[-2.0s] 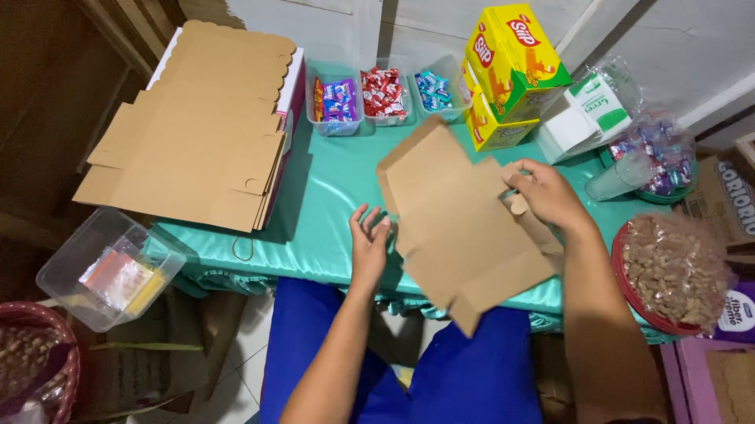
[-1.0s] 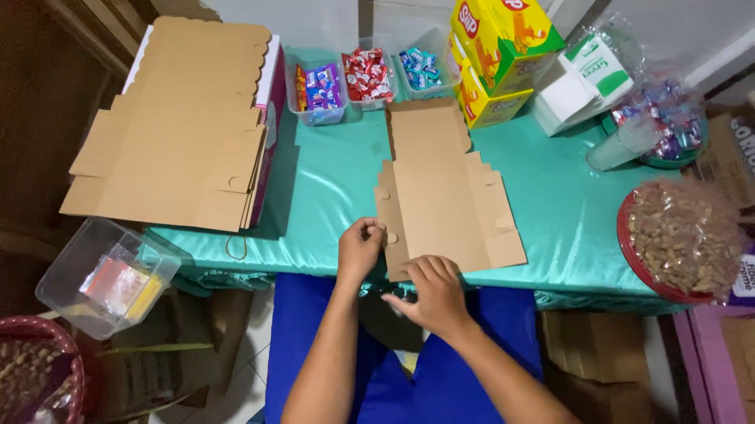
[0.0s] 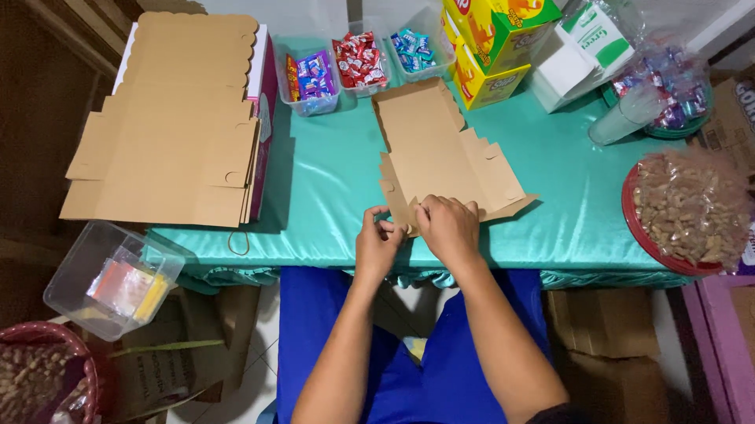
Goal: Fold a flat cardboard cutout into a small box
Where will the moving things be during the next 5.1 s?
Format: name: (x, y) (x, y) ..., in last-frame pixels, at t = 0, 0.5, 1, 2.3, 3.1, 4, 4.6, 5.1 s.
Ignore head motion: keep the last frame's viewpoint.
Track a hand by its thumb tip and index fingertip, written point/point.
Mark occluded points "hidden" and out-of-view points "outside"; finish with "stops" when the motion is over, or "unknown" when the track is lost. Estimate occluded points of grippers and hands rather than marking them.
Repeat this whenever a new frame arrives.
left hand: (403, 230)/(388, 212) (405, 220)/(388, 204) (399, 211)/(393, 208) (405, 228)/(395, 215) (401, 227)/(400, 225) (392, 221)/(395, 221) stops
right hand: (420, 207)/(428, 218) (421, 222)/(418, 233) (413, 239)/(415, 234) (419, 229)/(419, 226) (415, 229)/(408, 215) (409, 236)/(402, 215) (407, 236)/(407, 228) (421, 226)/(414, 224)

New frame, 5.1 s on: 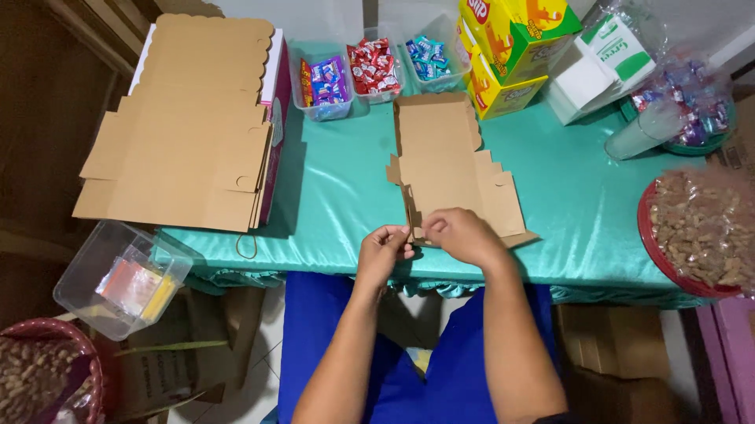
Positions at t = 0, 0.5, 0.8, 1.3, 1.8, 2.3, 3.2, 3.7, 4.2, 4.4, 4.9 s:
brown cardboard box cutout: (444, 171) (446, 173) (446, 174) (446, 175) (437, 175) (426, 175) (418, 173) (424, 170) (437, 170) (435, 168) (429, 172)
left hand: (406, 230)/(407, 233) (405, 230)/(407, 233) (401, 229)/(405, 233) (400, 237)/(395, 245) (386, 246)/(381, 251) (388, 251)/(384, 258) (442, 260)/(440, 253) (450, 271)/(456, 267) (435, 254)/(431, 263) (421, 238)/(423, 247) (428, 238)/(426, 248)
right hand: (432, 237)/(425, 234) (415, 241)/(414, 239) (413, 234)/(412, 235) (407, 237)/(404, 240) (513, 205)/(536, 182) (473, 217)/(472, 181) (462, 198)/(459, 177) (415, 237)/(445, 184) (470, 195)/(487, 199) (478, 195)/(486, 197) (461, 226)/(460, 219)

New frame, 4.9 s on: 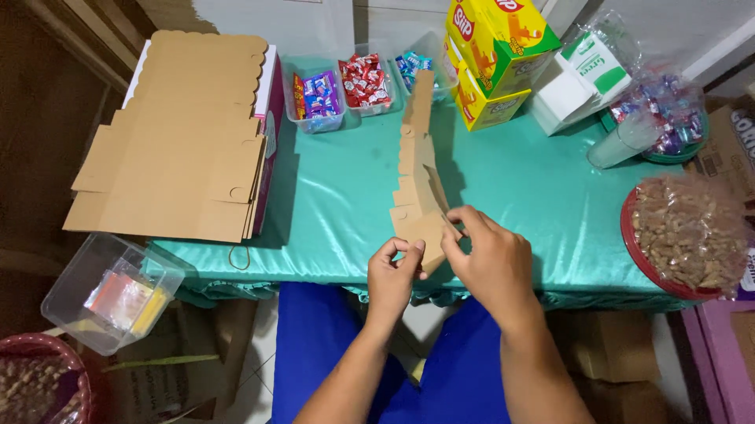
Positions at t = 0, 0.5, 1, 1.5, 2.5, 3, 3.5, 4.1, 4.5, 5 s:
brown cardboard box cutout: (420, 179) (421, 181) (407, 184) (407, 182) (404, 179) stops
left hand: (420, 244)/(419, 253) (425, 247)/(425, 258) (424, 244)/(424, 257) (419, 238)/(425, 252) (423, 239)/(428, 248) (419, 240)/(425, 246) (429, 247)/(430, 248) (428, 247)/(432, 241) (424, 245)/(431, 240) (412, 240)/(419, 246)
right hand: (451, 231)/(450, 224) (458, 217)/(451, 207) (446, 236)/(436, 225) (436, 239)/(438, 239) (440, 243)/(442, 242) (436, 243)/(439, 243) (431, 245)/(436, 240) (436, 245)/(438, 245) (428, 248)/(430, 246) (426, 256)/(430, 246)

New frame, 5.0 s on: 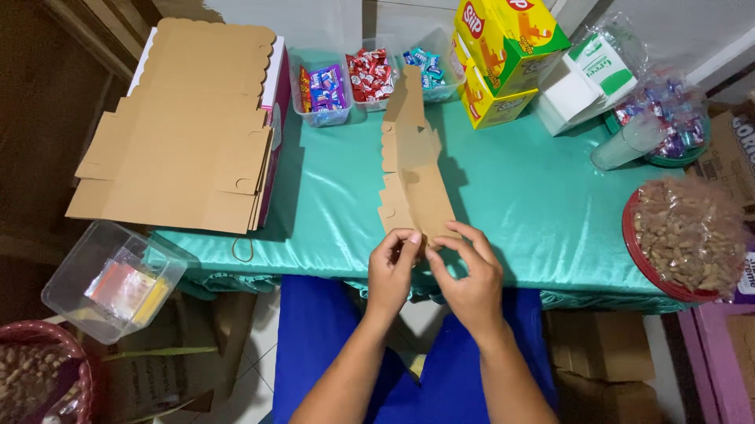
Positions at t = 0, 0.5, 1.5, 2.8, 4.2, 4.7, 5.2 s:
brown cardboard box cutout: (413, 171) (403, 175) (406, 175) (406, 176) (432, 192) (436, 188) (430, 182)
left hand: (416, 236)/(423, 243) (410, 241)/(405, 250) (418, 242)/(419, 250) (419, 241)/(420, 255) (409, 230)/(391, 198) (407, 224)/(394, 204) (408, 223)/(394, 208)
right hand: (430, 252)/(434, 242) (409, 262)/(429, 250) (415, 258)/(431, 252) (414, 256)/(428, 241) (485, 238)/(496, 212) (387, 186)/(397, 182) (391, 188)/(392, 193)

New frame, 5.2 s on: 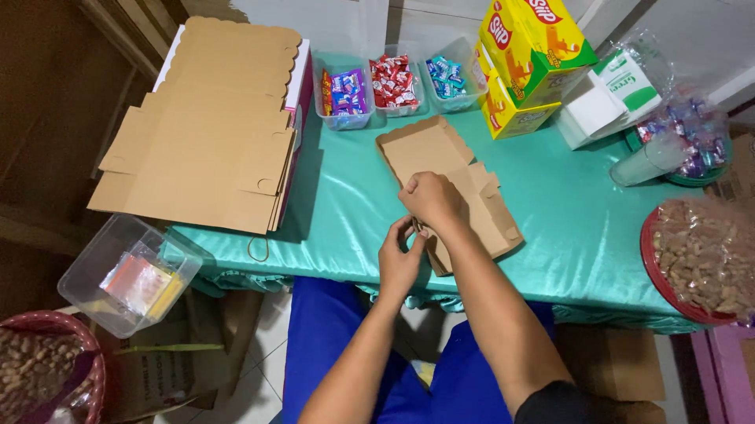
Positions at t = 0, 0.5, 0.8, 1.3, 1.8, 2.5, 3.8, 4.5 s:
left hand: (426, 231)/(412, 215) (423, 233)/(411, 220) (422, 232)/(414, 223) (411, 233)/(414, 229) (415, 232)/(414, 232) (406, 232)/(413, 235) (405, 223)/(408, 231) (395, 231)/(399, 231)
right hand: (409, 195)/(409, 200) (421, 225)/(418, 222) (427, 227)/(422, 225) (426, 228)/(422, 225) (430, 228)/(425, 225) (425, 229)/(420, 222) (415, 222)/(414, 223) (409, 232)/(405, 229)

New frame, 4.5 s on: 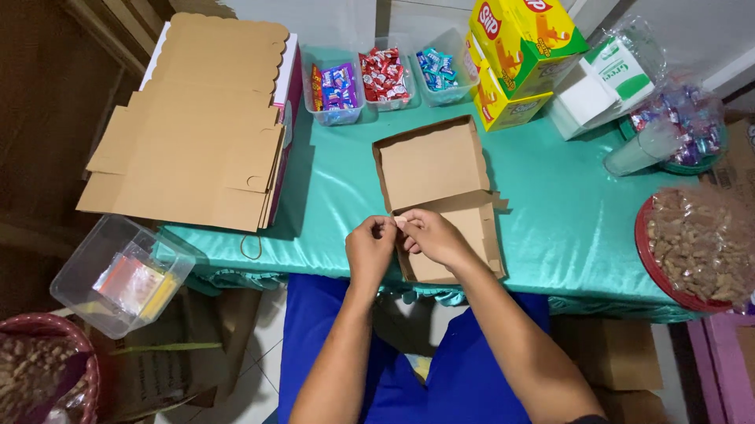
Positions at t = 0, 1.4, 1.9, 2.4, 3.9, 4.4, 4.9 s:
brown cardboard box cutout: (439, 199) (424, 201) (412, 209) (402, 207) (406, 209) stops
left hand: (388, 226)/(392, 226) (387, 221)/(383, 229) (387, 214)/(383, 229) (382, 220)/(381, 234) (417, 216)/(425, 209) (398, 199)/(420, 204) (401, 209)/(406, 217)
right hand: (403, 226)/(399, 224) (468, 223)/(509, 170) (447, 225)/(492, 170) (417, 244)/(468, 168) (427, 254)/(444, 218) (430, 262)/(442, 225) (452, 273)/(445, 230)

